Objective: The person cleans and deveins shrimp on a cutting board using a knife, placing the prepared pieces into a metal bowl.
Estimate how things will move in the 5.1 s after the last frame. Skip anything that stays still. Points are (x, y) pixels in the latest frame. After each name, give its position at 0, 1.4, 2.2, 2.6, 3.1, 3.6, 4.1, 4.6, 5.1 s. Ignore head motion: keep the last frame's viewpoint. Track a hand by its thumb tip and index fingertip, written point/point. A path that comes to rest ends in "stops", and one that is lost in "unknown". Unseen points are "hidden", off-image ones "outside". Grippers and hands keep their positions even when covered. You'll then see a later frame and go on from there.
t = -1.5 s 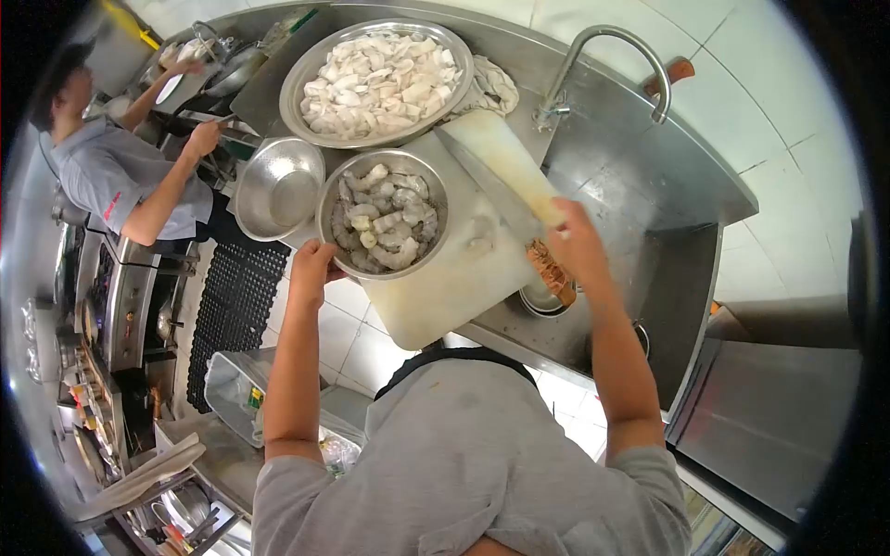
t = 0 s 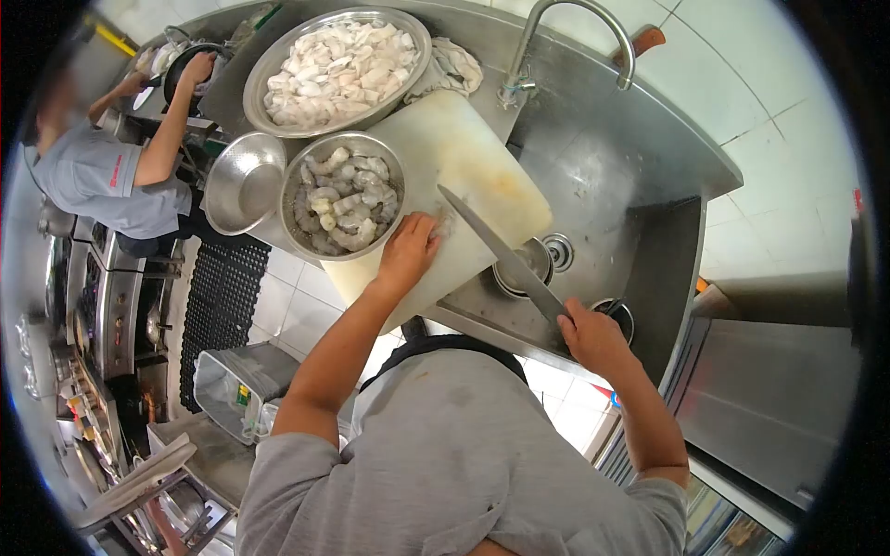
long kitchen knife with wooden handle: (512, 261) (541, 293) (513, 264) (501, 273) (476, 261) (533, 247) (444, 178) (277, 184) (277, 184)
raw grey shrimp: (441, 222) hidden (443, 223) (435, 221) (431, 220) (450, 212) (381, 296) (245, 301) (458, 134)
left hand: (435, 241)/(433, 225) (570, 215)/(574, 208) (431, 244)/(432, 224) (436, 240)/(435, 226) (433, 239)/(436, 224) (439, 235)/(447, 220) (375, 302)/(373, 290) (248, 307)/(246, 300) (209, 209)/(198, 201)
right hand: (562, 321)/(571, 315) (554, 333)/(564, 324) (550, 328)/(559, 317) (554, 329)/(565, 321) (533, 318)/(535, 311) (564, 327)/(570, 324) (481, 232)/(489, 206) (305, 232)/(306, 209) (289, 279)/(284, 258)

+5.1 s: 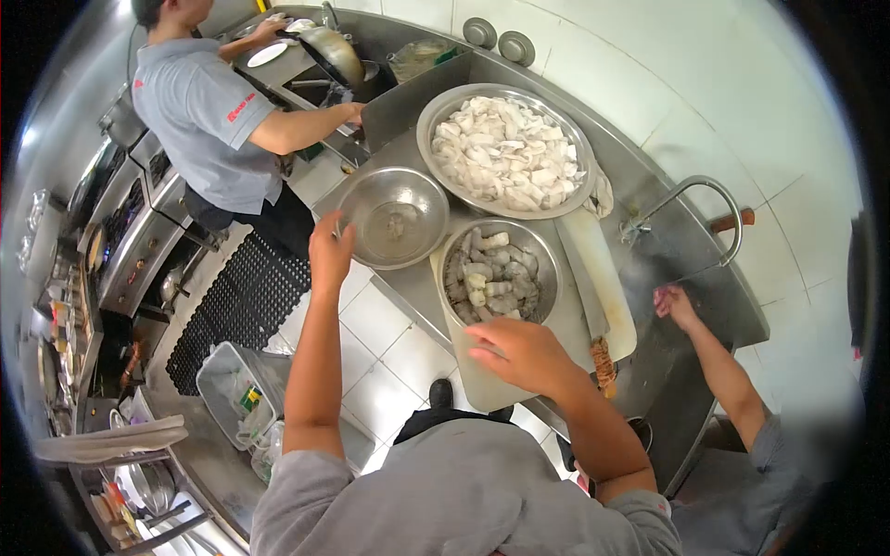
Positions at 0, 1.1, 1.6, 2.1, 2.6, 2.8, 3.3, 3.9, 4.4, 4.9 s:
long kitchen knife with wooden handle: (591, 303) (707, 350) (697, 370) (693, 371) (688, 399) (689, 391) (672, 373) (687, 382) (655, 400) (639, 403)
shiny steel colander bowl: (392, 218) (612, 286) (596, 254) (592, 252) (592, 252) (592, 252) (594, 227) (600, 231) stops
left hand: (352, 228)/(338, 212) (604, 314)/(602, 316) (587, 270)/(582, 263) (536, 198)/(533, 191) (571, 202)/(560, 196) (622, 326)/(628, 300) (610, 283)/(606, 272) (596, 319)/(599, 313) (514, 290)/(511, 286) (559, 301)/(557, 284)
right hand: (476, 353)/(473, 331) (657, 425)/(664, 408) (647, 443)/(656, 426) (652, 443)/(657, 427) (645, 464)/(652, 450) (644, 455)/(652, 440) (638, 445)/(644, 428) (652, 443)/(656, 426) (623, 462)/(630, 446) (619, 454)/(624, 437)

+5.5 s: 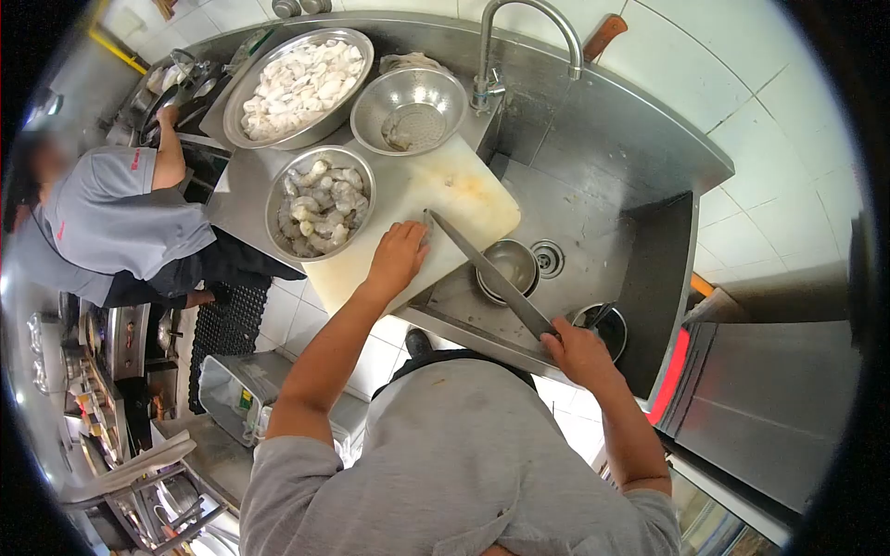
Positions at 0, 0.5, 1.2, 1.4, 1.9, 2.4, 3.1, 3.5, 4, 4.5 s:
long kitchen knife with wooden handle: (501, 282) (505, 276) (511, 258) (505, 256) (491, 261) (478, 238) (486, 292) (479, 325) (487, 334) (533, 310)
raw grey shrimp: (424, 227) (416, 223) (406, 221) (411, 231) (417, 225) stops
left hand: (425, 252)/(425, 230) (422, 249)/(425, 226) (420, 228)/(410, 216) (417, 238)/(413, 231) (444, 270)/(416, 224) unknown
right hand: (547, 339)/(559, 334) (563, 324)/(574, 316) (558, 302)/(570, 300) (553, 310)/(561, 316) (539, 297)/(530, 270) (525, 256)/(512, 236) (527, 329)/(527, 305) (508, 374)/(514, 344) (540, 378)/(536, 344) (567, 367)/(572, 338)

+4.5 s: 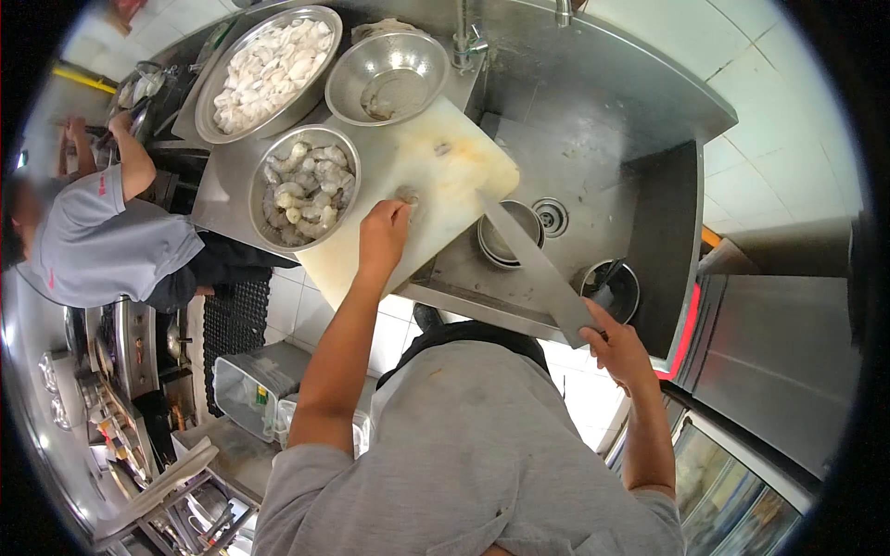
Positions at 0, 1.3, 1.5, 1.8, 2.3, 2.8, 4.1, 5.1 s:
long kitchen knife with wooden handle: (542, 275) (531, 281) (531, 279) (528, 280) (508, 281) (497, 283) (507, 254) (534, 298)
raw grey shrimp: (407, 199) (422, 199) (421, 198) (423, 202) (423, 202) (423, 202) (416, 203) (426, 190)
left hand: (408, 210)/(404, 208) (416, 221)/(409, 213) (408, 215)/(404, 214) (401, 210)/(399, 208) (401, 215)/(400, 210) (403, 181)/(394, 177) (410, 218)/(410, 203) (414, 216)/(424, 196)
right hand: (583, 334)/(586, 302) (569, 345)/(576, 336) (569, 344)/(577, 336) (568, 344)/(575, 334) (560, 344)/(567, 338) (550, 340)/(557, 335) (560, 317)/(569, 307) (592, 350)/(598, 341)

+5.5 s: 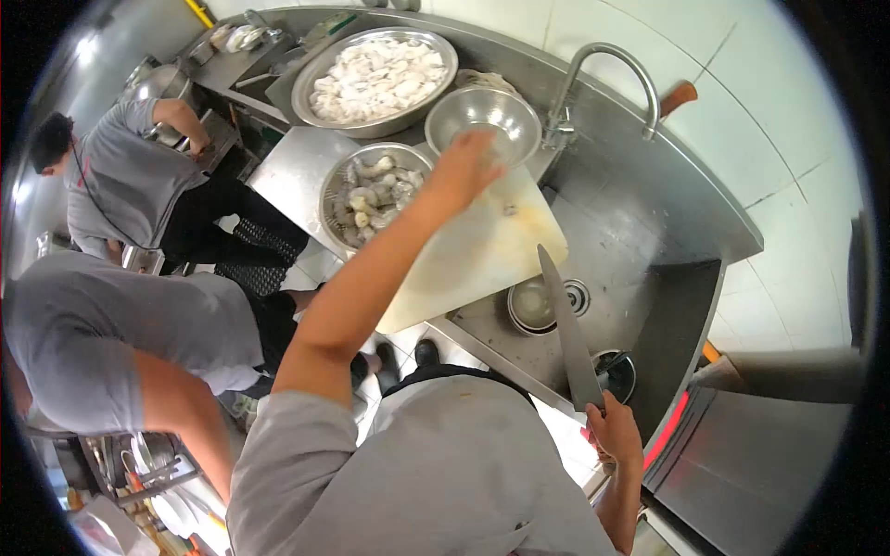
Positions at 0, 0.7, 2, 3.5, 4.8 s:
long kitchen knife with wooden handle: (572, 341) (536, 342) (554, 311) (542, 297) (524, 346)
raw grey shrimp: (486, 204) (489, 128) stops
left hand: (492, 170)/(488, 144) (415, 202)/(418, 189) (483, 266)/(488, 250) (493, 282)/(477, 233) unknown
right hand: (590, 408)/(596, 411) (559, 400)/(570, 401) (598, 365)/(606, 361) (572, 332)/(567, 302) (545, 393)/(550, 364)

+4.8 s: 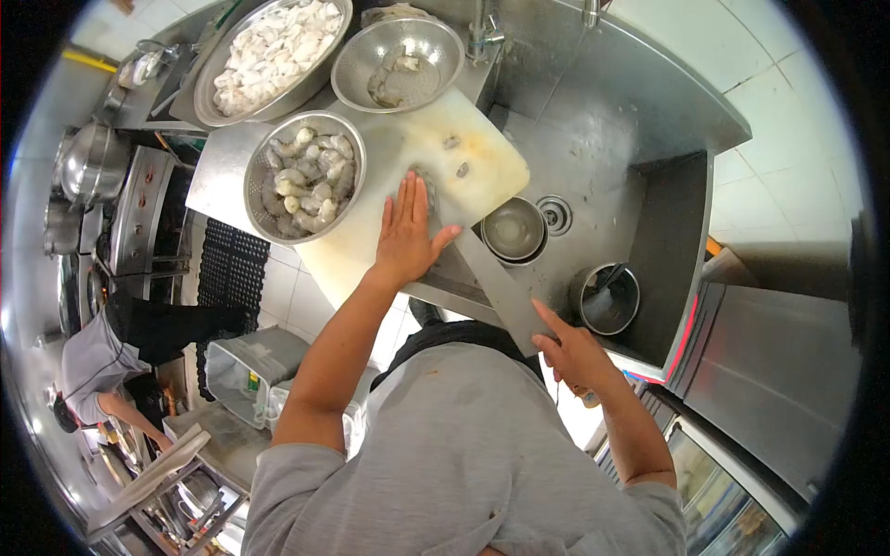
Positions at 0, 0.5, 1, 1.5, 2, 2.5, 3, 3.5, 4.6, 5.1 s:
long kitchen knife with wooden handle: (503, 292) (536, 303) (542, 302) (541, 290) (537, 292) (533, 281) (509, 258) (469, 235) (521, 277) (526, 283)
raw grey shrimp: hidden (419, 190) (421, 191) (421, 180) (420, 180) (418, 181) (418, 191) (411, 192) (390, 87) (390, 87)
right hand: (537, 341)/(537, 305) (577, 369)/(579, 331) (576, 361)/(578, 325) (577, 352)/(579, 318) (570, 354)/(576, 319) (568, 348)/(573, 334) (561, 315)/(571, 301) (525, 288)/(529, 279) (559, 345)/(575, 340) (558, 353)/(570, 347)

